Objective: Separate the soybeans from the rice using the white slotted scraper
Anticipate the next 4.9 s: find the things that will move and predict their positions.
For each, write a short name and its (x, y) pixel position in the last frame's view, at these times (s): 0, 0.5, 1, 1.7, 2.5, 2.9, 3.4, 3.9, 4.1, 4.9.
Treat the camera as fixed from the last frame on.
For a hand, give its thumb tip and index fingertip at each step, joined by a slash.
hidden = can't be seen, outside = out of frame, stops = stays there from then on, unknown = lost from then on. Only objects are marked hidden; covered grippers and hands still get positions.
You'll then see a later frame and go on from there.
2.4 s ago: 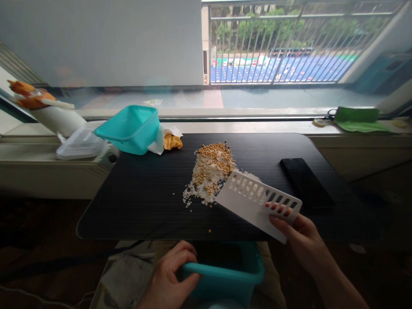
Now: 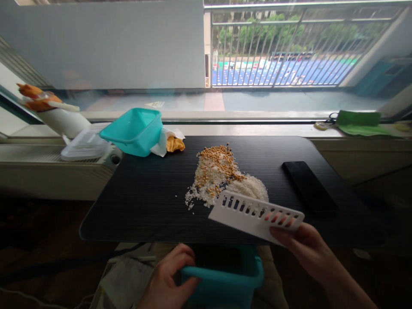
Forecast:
white slotted scraper: (256, 217) (253, 194) (260, 200) (257, 195) (255, 200) (252, 205) (212, 228) (264, 191) (258, 191) (273, 210)
teal plastic bin: (222, 275) (222, 274) (226, 276) (231, 277) (223, 276) (216, 275) (194, 271) (223, 276) (225, 275) (229, 277)
left hand: (191, 275)/(197, 279) (190, 274)/(197, 278) (193, 277)/(200, 280) (195, 282)/(201, 285) (192, 276)/(197, 282) (186, 271)/(189, 276) (167, 273)/(168, 278) (190, 277)/(196, 281) (191, 279)/(198, 284) (196, 277)/(202, 281)
right hand: (273, 227)/(263, 221) (267, 203)/(260, 198) (272, 210)/(266, 205) (271, 203)/(266, 197) (270, 208)/(266, 201) (266, 212)/(259, 207) (229, 233)/(221, 230) (273, 198)/(270, 191) (268, 198)/(265, 192) (290, 218)/(285, 210)

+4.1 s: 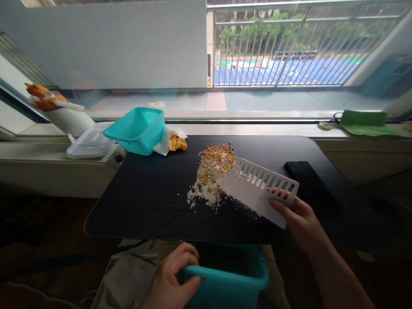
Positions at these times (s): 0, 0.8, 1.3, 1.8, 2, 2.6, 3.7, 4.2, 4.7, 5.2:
white slotted scraper: (260, 191) (275, 209) (264, 193) (253, 184) (252, 187) (266, 202) (261, 208) (267, 209) (261, 210) (221, 219)
teal plastic bin: (226, 274) (230, 275) (231, 275) (230, 273) (229, 273) (229, 274) (221, 274) (222, 273) (222, 274) (201, 269)
left hand: (193, 276)/(199, 281) (197, 274)/(203, 279) (197, 276)/(202, 281) (197, 275)/(202, 278) (196, 276)/(201, 279) (196, 275)/(201, 279) (192, 270)/(195, 277) (193, 271)/(197, 277) (194, 271)/(195, 278) (176, 268)/(177, 273)
right hand: (270, 198)/(267, 191) (292, 217)/(287, 210) (277, 203)/(272, 195) (266, 191)/(262, 186) (265, 194)/(260, 188) (280, 209)/(275, 203) (276, 217)/(269, 210) (281, 217)/(275, 211) (277, 217)/(271, 211) (237, 229)/(228, 226)

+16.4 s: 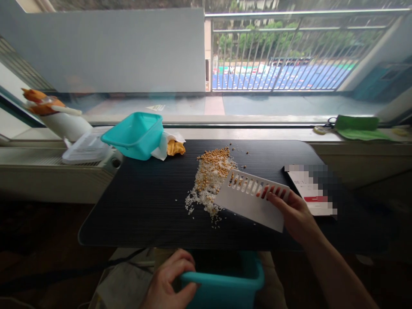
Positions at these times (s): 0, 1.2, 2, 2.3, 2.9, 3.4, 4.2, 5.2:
white slotted scraper: (252, 198) (257, 200) (256, 210) (254, 214) (237, 222) (245, 194) (252, 196) (251, 218)
teal plastic bin: (223, 280) (222, 281) (222, 281) (222, 282) (210, 280) stops
left hand: (189, 282)/(196, 285) (191, 279)/(195, 285) (191, 279)/(196, 284) (190, 279)/(196, 284) (180, 280)/(183, 285) (183, 279)/(186, 285) stops
right hand: (269, 193)/(265, 191) (272, 193)/(269, 191) (271, 200)/(268, 197) (269, 203)/(265, 202) (254, 207)/(250, 206) (259, 184)/(259, 184) (264, 186)/(264, 185) (266, 208)/(262, 206)

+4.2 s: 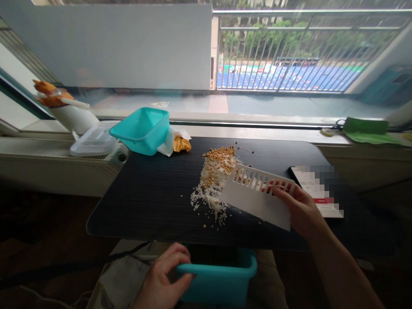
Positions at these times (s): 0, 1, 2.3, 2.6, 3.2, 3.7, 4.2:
white slotted scraper: (257, 195) (257, 215) (297, 189) (278, 180) (262, 190) (273, 206) (292, 215)
teal plastic bin: (216, 274) (216, 275) (232, 274) (232, 275) (232, 275) (233, 276) (240, 278)
left hand: (188, 270)/(191, 276) (188, 272)/(191, 278) (200, 275)/(204, 282) (200, 277)/(204, 283) (203, 274)/(206, 281) (203, 275)/(207, 280) (207, 275)/(213, 281)
right hand: (271, 185)/(270, 184) (273, 206)/(268, 204) (306, 190)/(302, 186) (288, 179)/(283, 177) (275, 193)/(270, 189) (287, 211)/(282, 204) (307, 215)/(305, 212)

